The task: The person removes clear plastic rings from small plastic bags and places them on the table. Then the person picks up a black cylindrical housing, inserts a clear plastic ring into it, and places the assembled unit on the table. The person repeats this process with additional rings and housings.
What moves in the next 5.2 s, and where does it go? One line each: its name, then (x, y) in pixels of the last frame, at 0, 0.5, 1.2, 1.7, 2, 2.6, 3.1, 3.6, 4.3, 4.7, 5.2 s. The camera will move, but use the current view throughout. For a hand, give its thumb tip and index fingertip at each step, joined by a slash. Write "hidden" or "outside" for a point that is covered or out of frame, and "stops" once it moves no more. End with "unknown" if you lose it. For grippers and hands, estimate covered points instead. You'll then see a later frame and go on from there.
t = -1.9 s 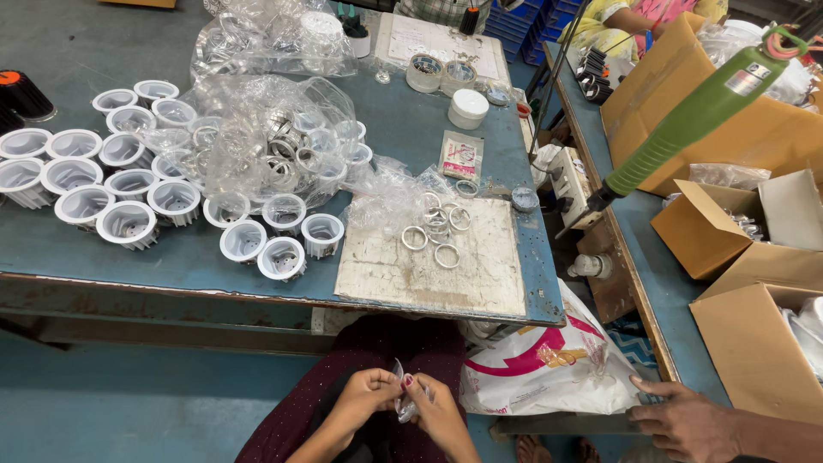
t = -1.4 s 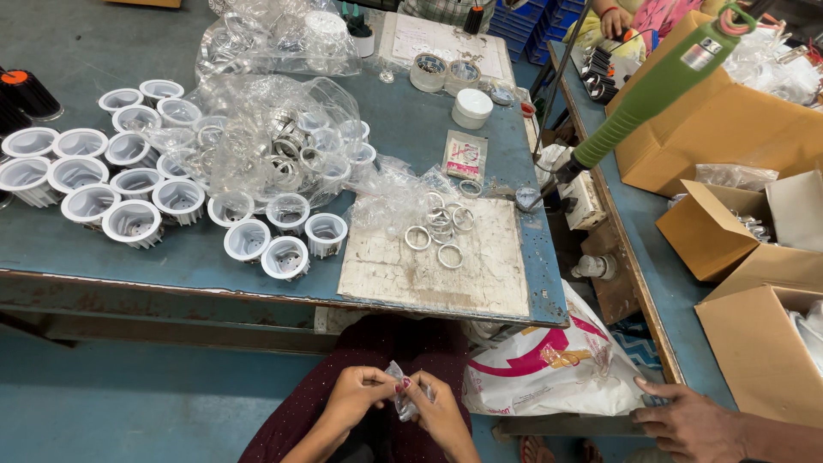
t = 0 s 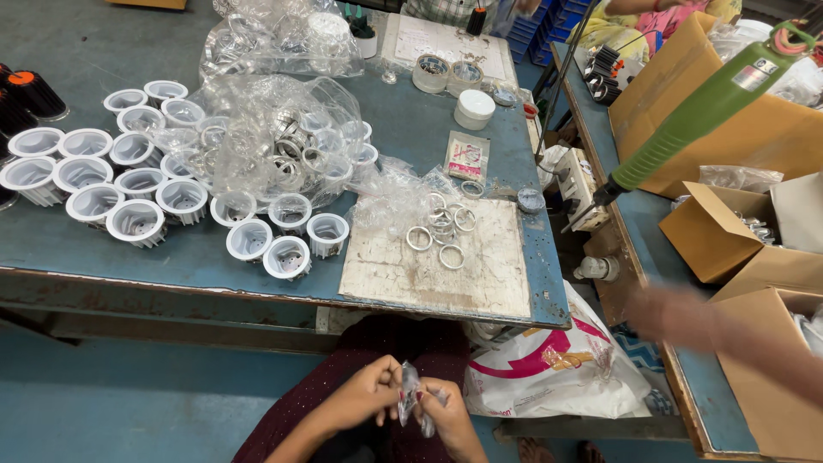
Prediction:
small clear plastic bag: (409, 392) (416, 387) (445, 368) (427, 363) (429, 350) (388, 328) (366, 346) (375, 348) (325, 329) (320, 336) (354, 327)
clear round plastic lens: hidden hidden hidden (406, 353) (407, 342) (365, 319) (355, 334) (365, 340) (435, 307) (481, 250) (477, 245)
left hand: (405, 393)/(400, 387) (412, 388)/(399, 374) (431, 389)/(430, 364) (389, 351)/(391, 352) (385, 343)/(393, 339) (353, 307)/(349, 313) (340, 312)/(336, 314) (363, 316)/(352, 315) (309, 297)/(308, 303) (309, 309)/(304, 300) (363, 314)/(377, 315)
right hand: (421, 397)/(411, 408) (426, 399)/(420, 393) (452, 379)/(444, 366) (419, 355)/(425, 355) (426, 343)/(425, 340) (384, 331)/(380, 328) (371, 341)/(359, 343) (385, 340)/(368, 344) (442, 310)/(438, 321) (489, 247)/(491, 258) (332, 336)/(335, 321)

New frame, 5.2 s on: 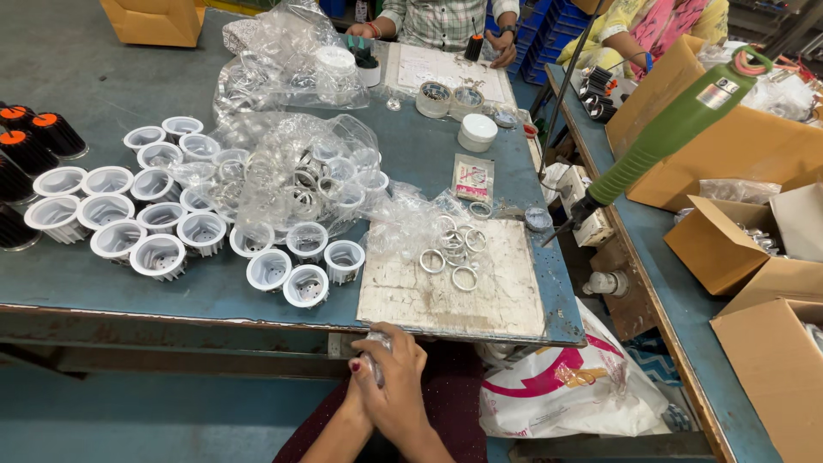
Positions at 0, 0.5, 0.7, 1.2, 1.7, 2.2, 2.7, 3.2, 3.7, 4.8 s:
small clear plastic bag: (375, 354) (390, 318) (395, 305) (383, 334) (417, 387) (397, 396) (398, 404) (389, 428) (413, 406) (344, 354)
small clear plastic bag: hidden hidden (420, 233) (438, 231) (450, 414) (421, 390) (426, 398) (426, 396) (430, 383) (398, 349)
left hand: (381, 339)/(395, 340) (387, 319)/(408, 307) (383, 287)/(396, 291) (384, 313)/(393, 299) (439, 402)/(437, 399) (426, 409)/(415, 410) (430, 414)/(416, 419) (414, 391)/(413, 398) (431, 411)/(425, 401) (359, 335)/(364, 344)
right hand: (358, 365)/(359, 349) (403, 313)/(402, 288) (412, 274)/(419, 255) (459, 241)/(453, 239) (459, 404)/(454, 400) (439, 403)/(444, 399) (436, 401)/(431, 413) (443, 393)/(431, 401) (431, 403)/(420, 385) (475, 349)/(474, 333)

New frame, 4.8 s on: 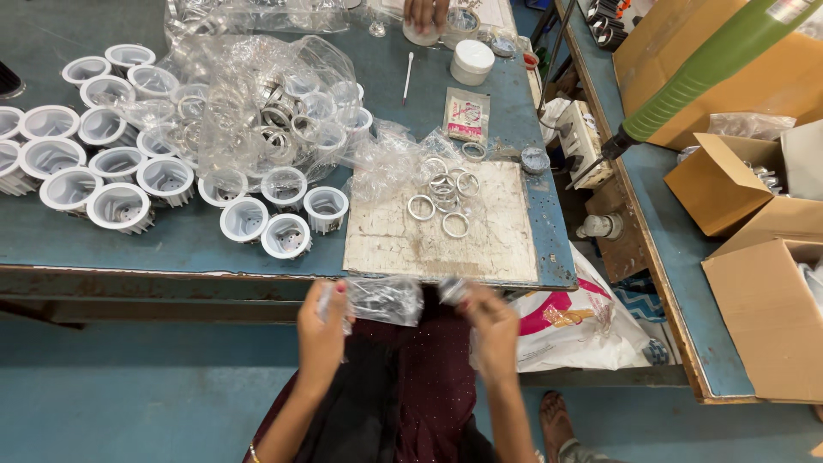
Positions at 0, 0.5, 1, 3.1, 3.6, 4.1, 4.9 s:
small clear plastic bag: (329, 306) (297, 307) (306, 296) hidden (356, 338) (391, 351) (354, 323)
small clear plastic bag: (385, 300) (338, 320) (322, 347) hidden hidden hidden hidden
small clear plastic bag: (440, 144) (440, 144) (441, 144) hidden (392, 349) (431, 339) (395, 291)
clear round plastic lens: (453, 291) (484, 225) hidden hidden hidden hidden hidden
left hand: (344, 286)/(349, 295) (318, 311)/(312, 305) (321, 287)/(334, 290) unknown
right hand: (465, 297)/(464, 281) (479, 228)/(486, 212) (453, 157)/(466, 147) (395, 356)/(384, 348) (416, 368)/(418, 361) (421, 342)/(417, 328) (432, 301)/(440, 303)

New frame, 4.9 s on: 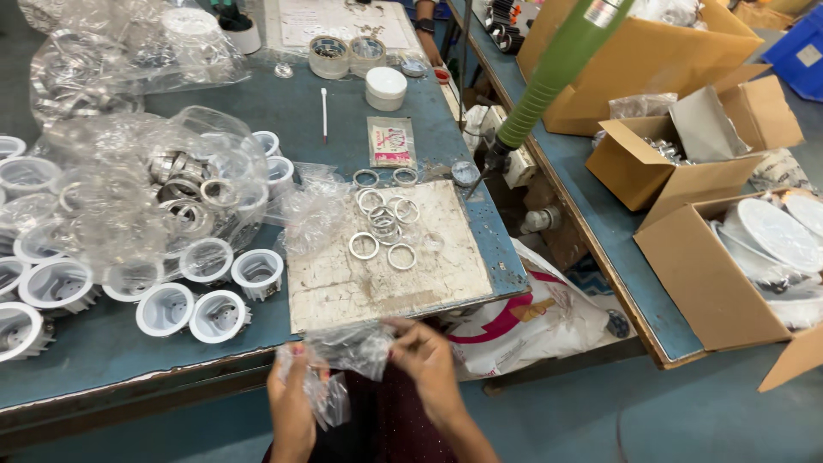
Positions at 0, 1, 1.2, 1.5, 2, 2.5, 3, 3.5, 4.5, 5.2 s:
small clear plastic bag: (315, 390) (269, 410) (272, 417) (277, 422) (284, 411) (336, 418) (361, 427) (376, 423) (373, 400) (348, 432)
small clear plastic bag: hidden (311, 238) (311, 238) (326, 234) (357, 255) (404, 365) (377, 379) (395, 388) (384, 371) (392, 382)
clear round plastic lens: (391, 341) (427, 222) stops
left hand: (301, 353)/(307, 351) (267, 379)/(272, 361) (269, 375)/(276, 364) (273, 368)/(279, 368) (280, 350)/(296, 341) (371, 379)/(378, 373) (393, 389)/(387, 396) (390, 380)/(388, 385) (382, 386)/(373, 366) (357, 380)/(361, 384)
right hand: (391, 349)/(400, 348) (304, 243)/(326, 222) (300, 235)/(312, 226) (321, 232)/(324, 223) (357, 257)/(350, 250) (415, 355)/(406, 348) (394, 383)/(392, 391) (400, 377)/(408, 387) (401, 389)/(395, 371) (381, 398)/(372, 366)

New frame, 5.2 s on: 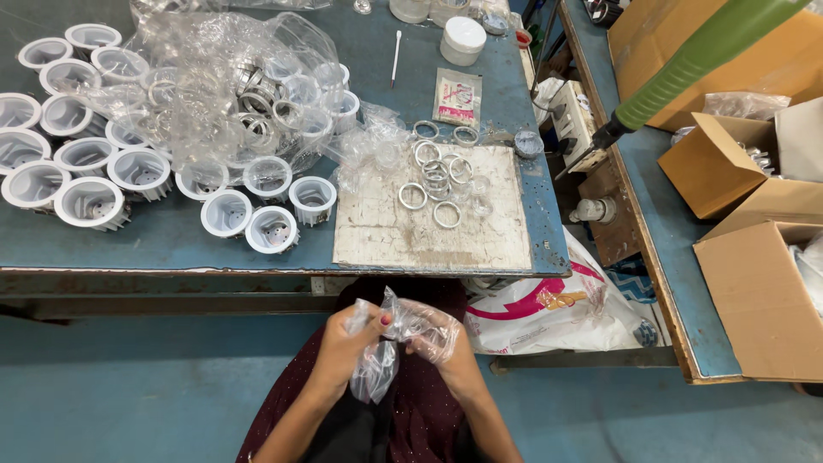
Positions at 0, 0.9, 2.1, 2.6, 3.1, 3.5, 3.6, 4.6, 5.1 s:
small clear plastic bag: (372, 360) (277, 319) (300, 334) (356, 336) (350, 339) (365, 349) (360, 354) (362, 361) (354, 335)
small clear plastic bag: (420, 325) (305, 293) hidden hidden hidden hidden hidden hidden hidden
small clear plastic bag: hidden hidden (399, 217) (426, 305) (409, 303) (387, 308) (383, 311) (387, 325) (393, 309)
clear round plastic lens: (414, 328) (469, 226) hidden (462, 216) stops
left hand: (388, 316)/(390, 321) (271, 285)/(274, 290) (315, 308)/(309, 295) (398, 306)/(405, 308) (390, 313)/(388, 314) (397, 324)/(389, 331) (395, 331)/(386, 336) (382, 326)/(382, 338) (373, 318)/(368, 316)
right hand: (408, 337)/(404, 307) (471, 234)/(471, 224) (401, 219)/(403, 220) (451, 298)/(429, 294) (428, 300)/(422, 297) (399, 318)/(394, 323) (397, 318)/(392, 326) (396, 328)/(401, 335) (420, 310)/(424, 311)

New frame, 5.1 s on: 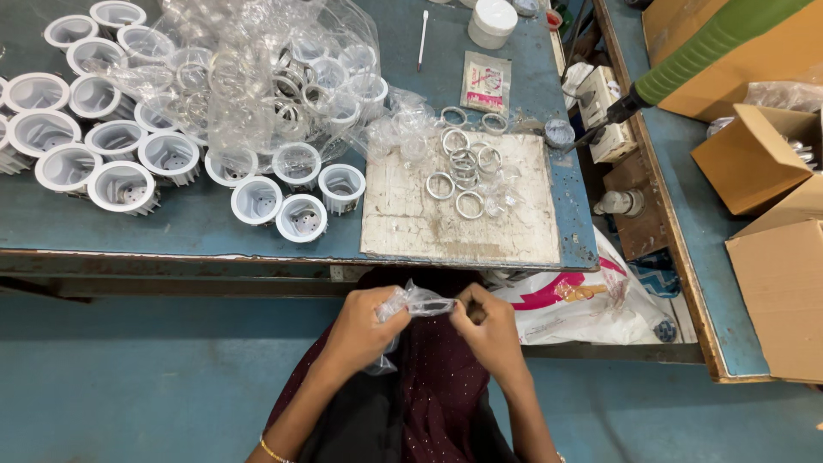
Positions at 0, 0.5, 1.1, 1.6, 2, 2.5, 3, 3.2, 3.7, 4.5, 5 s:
small clear plastic bag: (387, 328) (407, 337) (384, 318) (372, 308) (335, 303) (294, 319) (325, 310) (314, 317) (372, 315) (380, 327) (390, 336)
small clear plastic bag: (426, 302) (432, 299) (426, 310) (408, 299) (379, 274) (332, 290) hidden hidden hidden hidden hidden
small clear plastic bag: hidden hidden hidden (408, 114) (408, 114) (408, 114) (408, 114) (414, 122) (439, 300) (408, 283) (417, 292)
clear round plastic lens: hidden hidden (430, 314) (426, 308) (441, 263) (461, 218) (457, 228) stops
left hand: (407, 311)/(401, 309) (428, 329)/(426, 313) (397, 289)/(388, 298) (375, 278)/(374, 282) (324, 257)/(326, 274) (292, 288)/(294, 277) (327, 282)/(324, 283) (318, 292)/(318, 286) (415, 280)/(420, 277) (419, 300)/(414, 303) (420, 296)/(420, 305)
right hand: (452, 303)/(456, 305) (426, 313)/(420, 285) (411, 325)/(405, 295) (400, 322)/(404, 301) (439, 272)/(444, 249) (453, 221)/(463, 194) (382, 151)/(380, 129) (428, 131)/(424, 123) (443, 267)/(435, 279) (420, 298)/(421, 297) (430, 292)/(425, 304)

